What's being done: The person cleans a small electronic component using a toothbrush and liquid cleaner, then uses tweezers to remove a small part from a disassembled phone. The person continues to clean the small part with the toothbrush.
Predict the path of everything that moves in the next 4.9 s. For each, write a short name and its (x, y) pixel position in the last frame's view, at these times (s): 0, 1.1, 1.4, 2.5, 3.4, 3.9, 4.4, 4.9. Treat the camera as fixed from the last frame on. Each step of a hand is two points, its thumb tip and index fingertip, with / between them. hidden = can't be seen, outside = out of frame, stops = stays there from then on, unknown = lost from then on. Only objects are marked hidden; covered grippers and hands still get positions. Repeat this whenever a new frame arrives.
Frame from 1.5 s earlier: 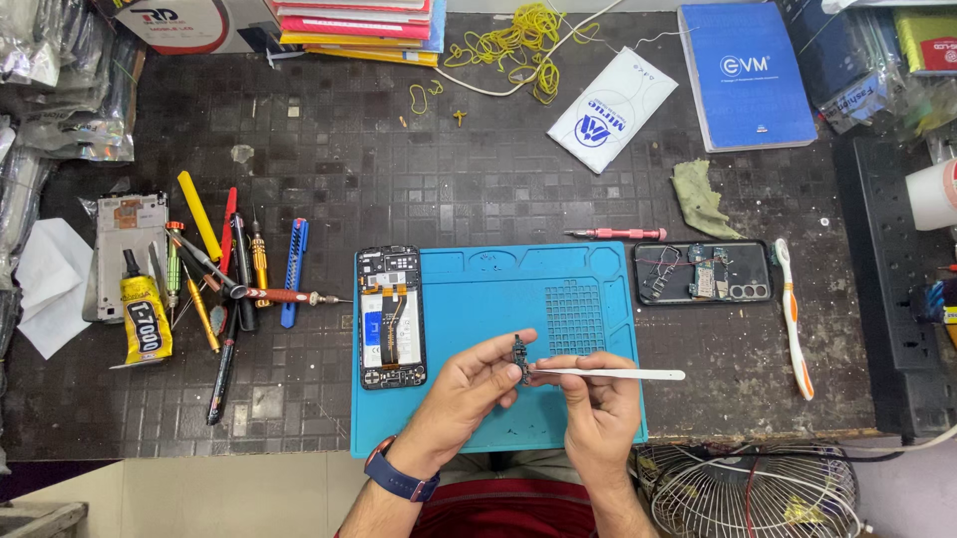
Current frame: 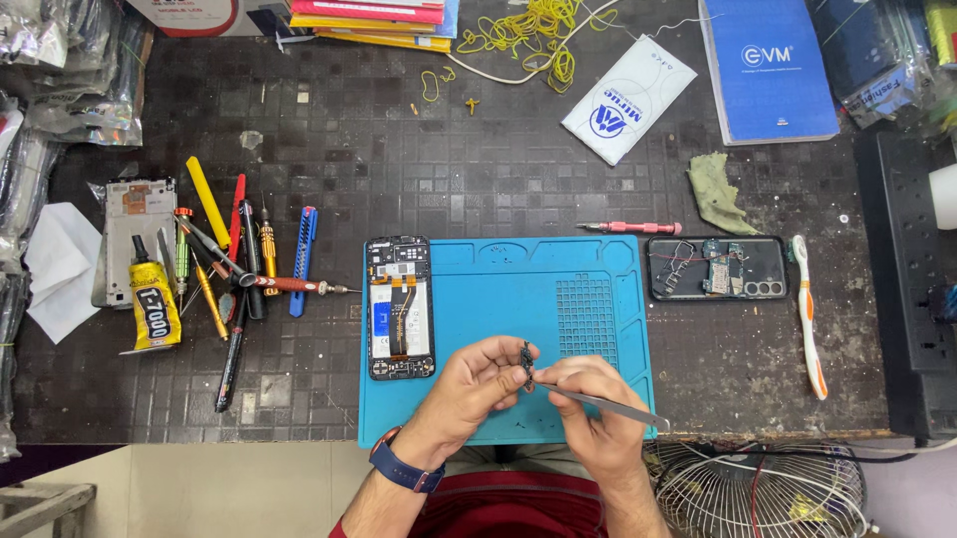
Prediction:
small dark circuit board: (528, 366) (513, 357) (514, 356) (518, 355) (519, 354) (518, 354) (529, 349) (535, 345)
metal tweezers: (598, 402) (540, 436) (552, 441) (595, 404) (591, 392) (571, 434) (655, 364) (621, 367)
left hand: (526, 370)/(538, 356) (509, 359)/(520, 345) (511, 358)/(521, 346) (512, 356)/(527, 343) (516, 359)/(530, 343) (518, 359)/(532, 345) (513, 351)/(535, 335) (504, 341)/(536, 327)
right hand: (547, 391)/(563, 380) (517, 391)/(533, 397) (525, 396)/(545, 404) (545, 383)/(564, 371) (539, 375)/(548, 367) (526, 381)/(541, 377) (608, 385)/(607, 391) (639, 389)/(646, 396)

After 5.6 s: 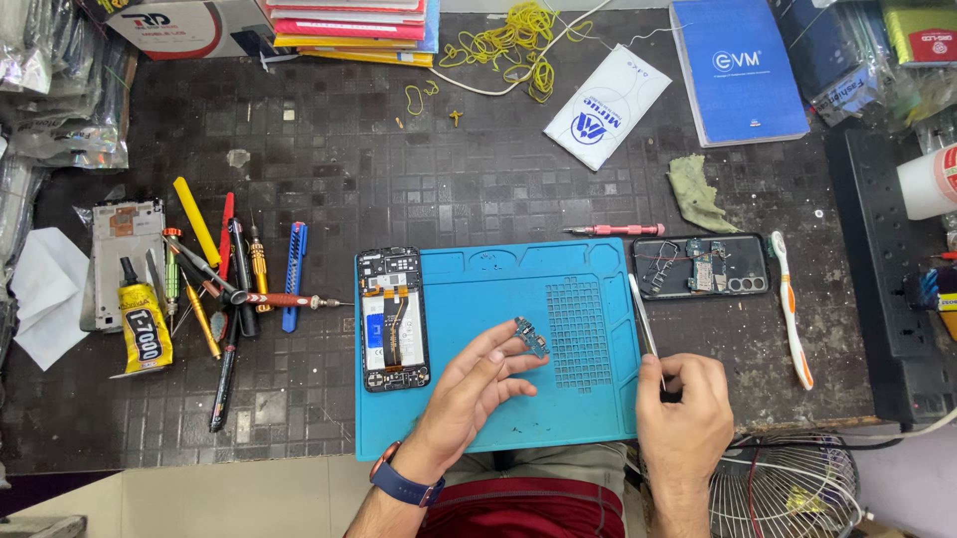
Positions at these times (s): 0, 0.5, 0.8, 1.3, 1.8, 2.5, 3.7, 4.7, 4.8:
small dark circuit board: (531, 336) (516, 373) (514, 381) (504, 377) stops
orange and white toothbrush: (790, 309) (790, 309) (790, 309) (807, 319) (537, 375) (540, 373) (529, 368) stops
white cleaner bottle with red label: (929, 182) (929, 182) (929, 182) (929, 182) (929, 182) (929, 182) outside (614, 512) (605, 516)
white bottle cap: hidden hidden hidden hidden hidden hidden hidden (760, 500) (767, 475)
left hand: (496, 350)/(520, 324) (509, 392)/(501, 349) (510, 386)/(492, 352) (528, 402)/(520, 372) (549, 403)/(538, 370) (553, 385)/(548, 373) (600, 442)/(566, 396) outside/(607, 444) outside/(611, 460)
right hand: (651, 360)/(659, 376) (659, 356)/(669, 363) (711, 348)/(742, 334) (799, 379)/(787, 377) (576, 422)/(573, 415) (842, 311)/(854, 311) (787, 418)/(818, 397) (749, 513)/(757, 496) (754, 508)/(762, 492)

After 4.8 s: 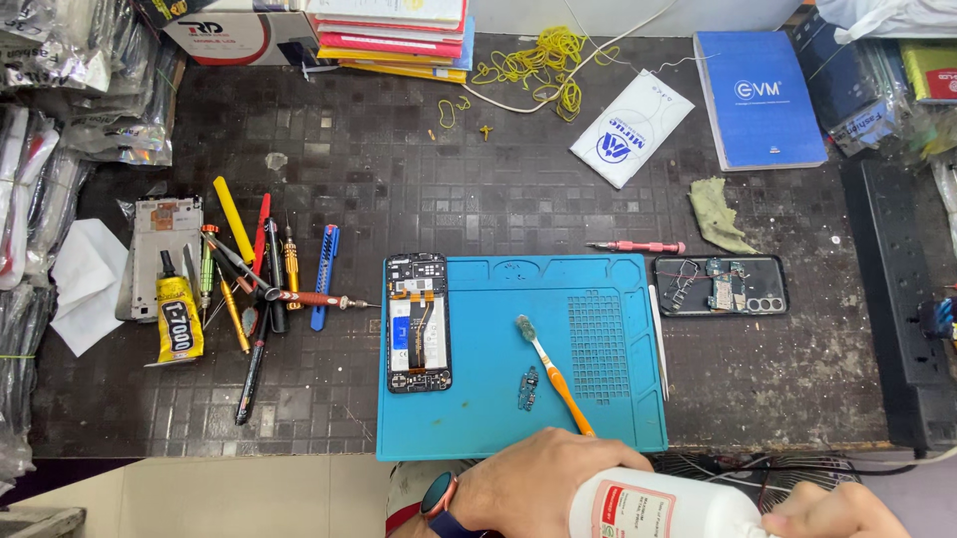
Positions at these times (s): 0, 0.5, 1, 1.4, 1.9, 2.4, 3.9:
orange and white toothbrush: (556, 378) (556, 378) (556, 378) (556, 378) (562, 386) (584, 385) (551, 410)
white cleaner bottle with red label: (658, 511) (623, 491) (651, 470) (703, 489) (790, 496) (792, 487) (719, 419)
white bottle cap: (792, 499) (830, 374) (771, 369) (771, 369) (771, 369) (771, 369) hidden
left hand: outside/(638, 473) outside/(625, 456) outside/(628, 424) (657, 520)/(648, 441) (613, 454)/(585, 410) (589, 437)/(557, 383) (549, 415)/(541, 426)
right hand: (777, 533)/(786, 517) (808, 379)/(842, 370) (763, 385)/(786, 381) (700, 468)/(658, 433) (724, 496)/(757, 437) (737, 484)/(771, 437) (677, 427)/(750, 373)

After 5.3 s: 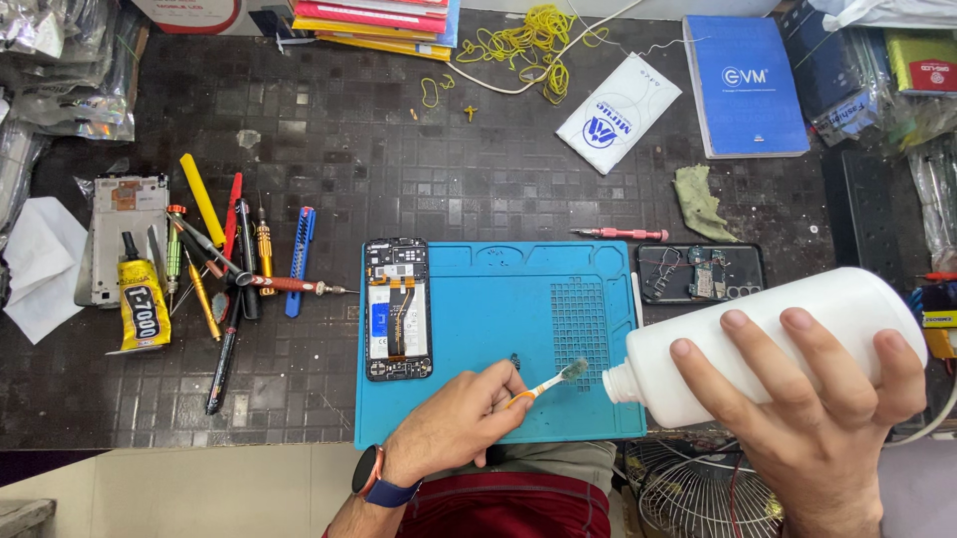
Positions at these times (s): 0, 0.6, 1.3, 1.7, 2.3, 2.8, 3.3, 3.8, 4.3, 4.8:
white cleaner bottle with red label: (770, 347) (777, 347) (774, 343) (765, 342) (712, 330) (703, 325) (705, 324) (705, 324) (684, 320) (710, 307)
right hand: (703, 375)/(682, 353) (709, 379)/(684, 357) (711, 383)/(693, 362) (708, 381)/(682, 364) (672, 360)/(635, 336) (666, 359)/(632, 328) (672, 357)/(634, 327) (670, 358)/(634, 327) (658, 342)/(617, 314) (681, 331)/(631, 306)

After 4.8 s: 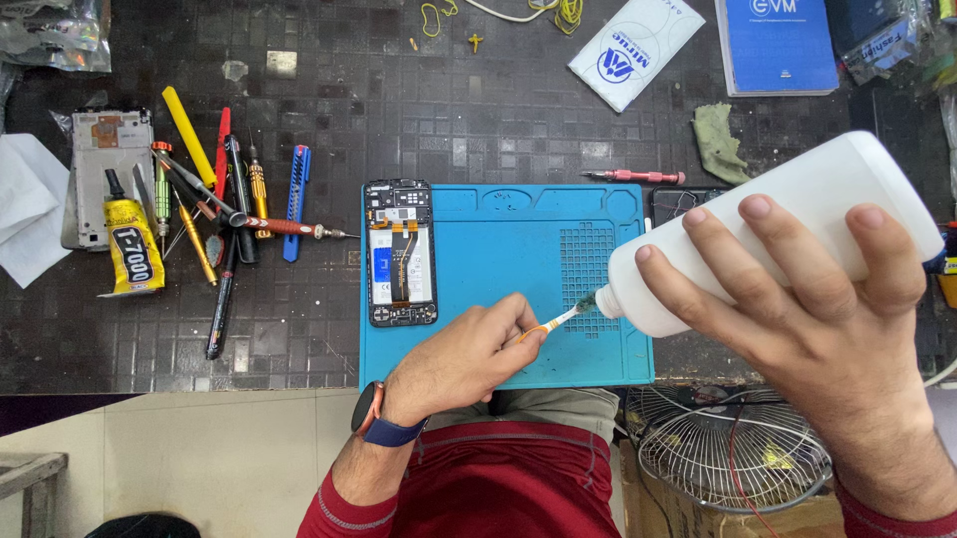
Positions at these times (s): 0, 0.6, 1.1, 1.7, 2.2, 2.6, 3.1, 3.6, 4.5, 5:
white cleaner bottle with red label: (772, 239) (797, 235) (806, 237) (813, 243) (805, 258) (871, 233) (915, 128) (939, 108) stops
white bottle cap: hidden hidden hidden hidden hidden (768, 309) (768, 309) (784, 306) outside outside
right hand: (709, 275)/(660, 248) (724, 312)/(682, 256) (726, 311)/(685, 256) (730, 303)/(691, 255) (733, 280)/(691, 245) (780, 261)/(882, 207) (851, 155)/outside (748, 292)/(778, 281) outside outside

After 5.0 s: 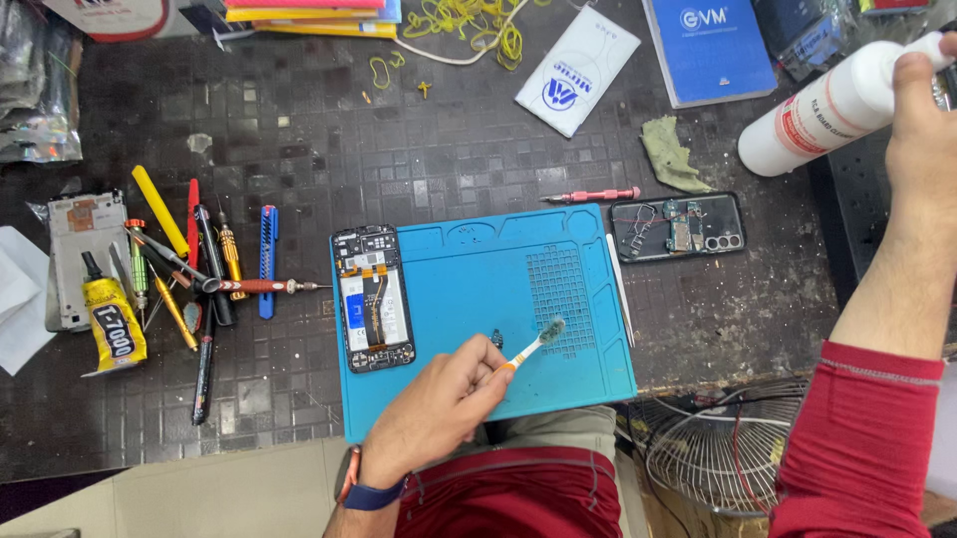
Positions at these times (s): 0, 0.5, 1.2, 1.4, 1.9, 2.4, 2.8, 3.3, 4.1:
orange and white toothbrush: (505, 369) (559, 408) (582, 412) (583, 408) (574, 400) (552, 399) (545, 387) (540, 385) (537, 374)
white bottle cap: (930, 52) (935, 77) hidden hidden hidden hidden hidden hidden hidden
left hand: (508, 373)/(496, 388) (557, 399)/(548, 405) (499, 385)/(490, 348) (501, 386)/(479, 327) (474, 359)/(489, 328) (494, 365)/(464, 324) (506, 367)/(487, 315) (505, 367)/(472, 332) (503, 376)/(488, 331)
right hand: (910, 89)/(922, 69) (555, 413)/(546, 393) (580, 426)/(557, 404) (586, 423)/(559, 393) (575, 419)/(563, 374) (564, 428)/(553, 373) (559, 425)/(540, 364) (559, 423)/(533, 360) (555, 417)/(530, 358)

